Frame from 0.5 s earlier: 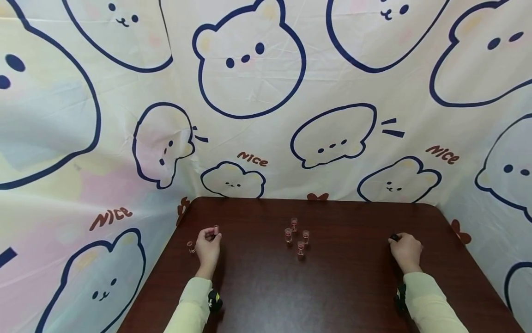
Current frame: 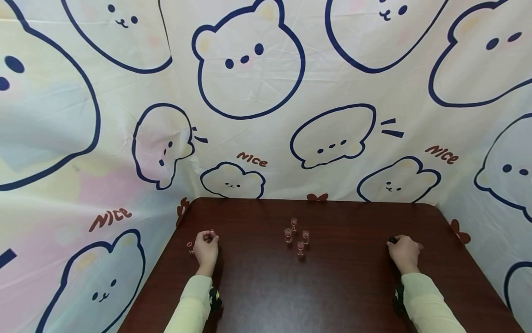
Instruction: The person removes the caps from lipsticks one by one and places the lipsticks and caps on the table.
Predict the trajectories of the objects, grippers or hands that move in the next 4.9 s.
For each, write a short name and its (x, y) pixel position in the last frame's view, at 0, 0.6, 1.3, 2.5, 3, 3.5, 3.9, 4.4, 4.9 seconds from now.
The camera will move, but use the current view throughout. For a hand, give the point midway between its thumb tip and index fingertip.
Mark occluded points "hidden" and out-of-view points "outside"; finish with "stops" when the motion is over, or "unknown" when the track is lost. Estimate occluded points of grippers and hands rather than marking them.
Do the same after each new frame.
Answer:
right hand: (387, 243) (388, 245) (387, 246) (337, 226) (311, 238) (299, 245) (295, 246) stops

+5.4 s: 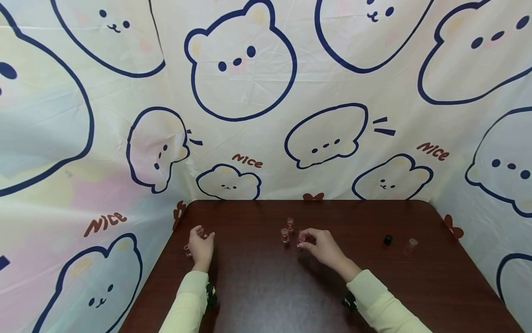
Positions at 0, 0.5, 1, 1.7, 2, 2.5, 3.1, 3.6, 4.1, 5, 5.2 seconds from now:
rose-gold lipstick tube: (301, 245) (305, 232) (304, 223) (302, 211) (303, 205) (303, 200) (301, 198) (299, 197) (298, 198) stops
clear pink lipstick cap: (303, 238) (310, 226) (312, 218) (313, 208) (314, 201) (319, 197) (314, 197) (312, 196) (312, 197) stops
left hand: (202, 230) (209, 219) (228, 210) (253, 204) (264, 203) (276, 202) (286, 201) (290, 199) stops
right hand: (294, 243) (301, 229) (307, 218) (309, 206) (311, 201) (312, 195) (312, 194) (309, 194) (308, 196) stops

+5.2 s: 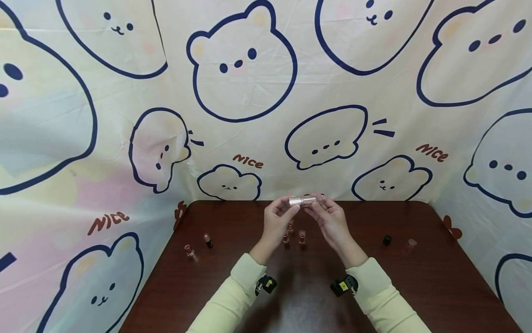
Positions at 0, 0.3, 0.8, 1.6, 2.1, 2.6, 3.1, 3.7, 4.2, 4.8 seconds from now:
rose-gold lipstick tube: (296, 202) (296, 203) (296, 204) (280, 202) (266, 204) (252, 205) (238, 211) (226, 219) (217, 226) (206, 233)
clear pink lipstick cap: (310, 201) (310, 202) (310, 203) (336, 196) (350, 197) (369, 202) (386, 207) (402, 214) (405, 224) (407, 236)
left hand: (292, 202) (292, 203) (292, 204) (269, 203) (256, 204) (242, 208) (227, 208) (217, 217) (211, 227) (202, 235)
right hand: (305, 198) (305, 199) (307, 200) (332, 194) (346, 197) (366, 201) (380, 206) (396, 214) (402, 224) (406, 236)

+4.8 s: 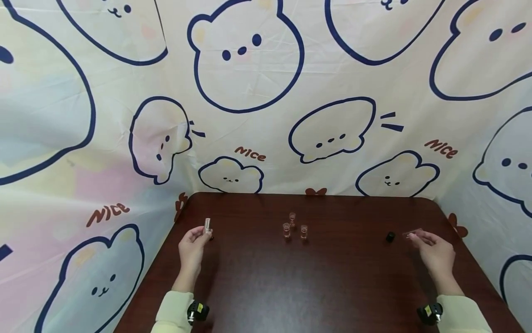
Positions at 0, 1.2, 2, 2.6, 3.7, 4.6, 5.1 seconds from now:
rose-gold lipstick tube: (207, 227) (195, 243) (200, 242) stops
clear pink lipstick cap: (412, 234) (412, 244) (410, 247) stops
left hand: (203, 229) (196, 242) (198, 242) stops
right hand: (411, 234) (403, 247) (402, 250) (403, 251) (331, 225) (297, 232) (297, 232)

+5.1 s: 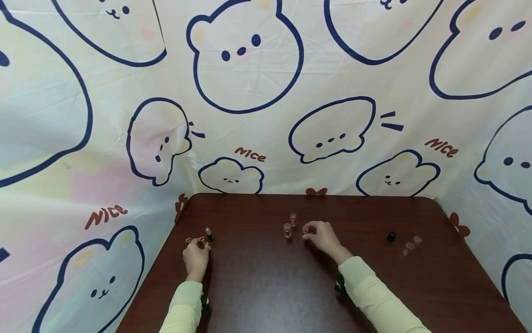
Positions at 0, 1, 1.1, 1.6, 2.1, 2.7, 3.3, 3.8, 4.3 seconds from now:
rose-gold lipstick tube: (305, 236) (311, 225) (311, 222) (315, 209) (317, 198) (316, 192) (316, 186) (314, 184) (311, 183)
clear pink lipstick cap: (306, 228) (315, 218) (316, 216) (324, 202) (331, 194) (332, 189) (334, 184) (329, 184) (327, 184)
left hand: (200, 244) (199, 240) (198, 238) (203, 223) (227, 211) (252, 202) (271, 195) (289, 191) (298, 186)
right hand: (298, 233) (305, 222) (307, 220) (317, 204) (323, 196) (328, 188) (326, 184) stops

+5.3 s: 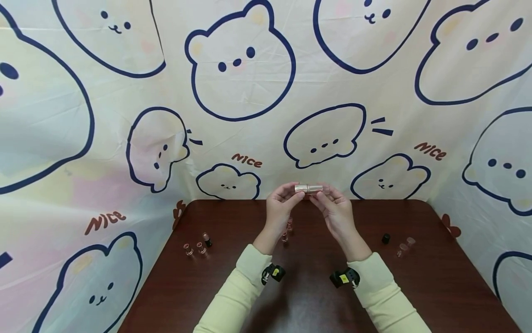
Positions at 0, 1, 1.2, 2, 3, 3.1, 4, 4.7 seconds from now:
rose-gold lipstick tube: (302, 189) (298, 190) (292, 188) (273, 194) (250, 203) (248, 204) (237, 215) (235, 222)
clear pink lipstick cap: (316, 188) (312, 190) (328, 188) (352, 188) (388, 202) (391, 203) (405, 224) (430, 237)
left hand: (296, 188) (291, 190) (281, 189) (261, 196) (240, 201) (239, 202) (231, 217) (230, 224)
right hand: (312, 187) (313, 187) (324, 185) (349, 186) (382, 200) (385, 202) (401, 224) (424, 238)

